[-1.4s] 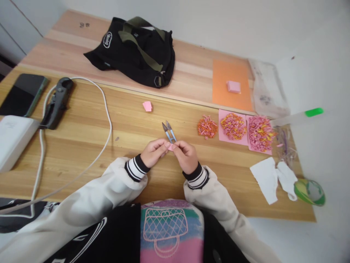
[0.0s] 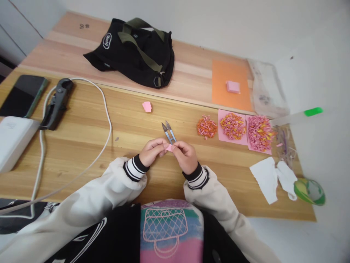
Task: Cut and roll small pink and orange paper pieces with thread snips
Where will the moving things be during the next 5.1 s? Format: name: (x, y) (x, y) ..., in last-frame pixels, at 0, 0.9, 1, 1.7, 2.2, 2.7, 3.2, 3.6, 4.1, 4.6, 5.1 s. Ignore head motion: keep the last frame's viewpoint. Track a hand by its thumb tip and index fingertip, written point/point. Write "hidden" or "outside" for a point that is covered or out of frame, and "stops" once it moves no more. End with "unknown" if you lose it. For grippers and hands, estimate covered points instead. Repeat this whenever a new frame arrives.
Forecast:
left hand: (169, 144)/(166, 152) (169, 143)/(165, 153) (170, 143)/(165, 153) (171, 143)/(164, 153) (167, 141)/(167, 144) stops

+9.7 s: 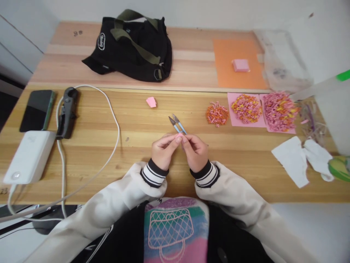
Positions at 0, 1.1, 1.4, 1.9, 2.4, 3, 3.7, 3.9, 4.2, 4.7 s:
left hand: (181, 139)/(183, 136) (183, 141)/(185, 137) (181, 139)/(185, 137) (180, 139)/(184, 139) (182, 141)/(185, 138) (181, 141)/(183, 137) (180, 141)/(181, 135) (181, 141)/(181, 134) (178, 136)/(183, 143) (169, 130)/(174, 146)
right hand: (182, 138)/(178, 142) (184, 138)/(179, 141) (184, 139)/(180, 143) (183, 141)/(179, 144) (183, 141)/(180, 144) (183, 142)/(180, 147) (182, 142)/(180, 147) (183, 142)/(180, 147) (182, 142)/(179, 147) (181, 140)/(182, 149)

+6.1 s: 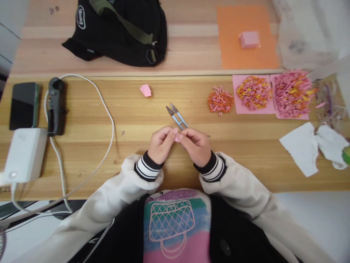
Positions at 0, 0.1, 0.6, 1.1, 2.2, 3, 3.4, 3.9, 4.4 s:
left hand: (179, 129)/(178, 142) (179, 130)/(177, 143) (180, 130)/(176, 143) (178, 129)/(176, 144) (176, 127)/(175, 142) (168, 125)/(170, 143) (177, 129)/(175, 142) (175, 127)/(173, 144) (177, 130)/(171, 145)

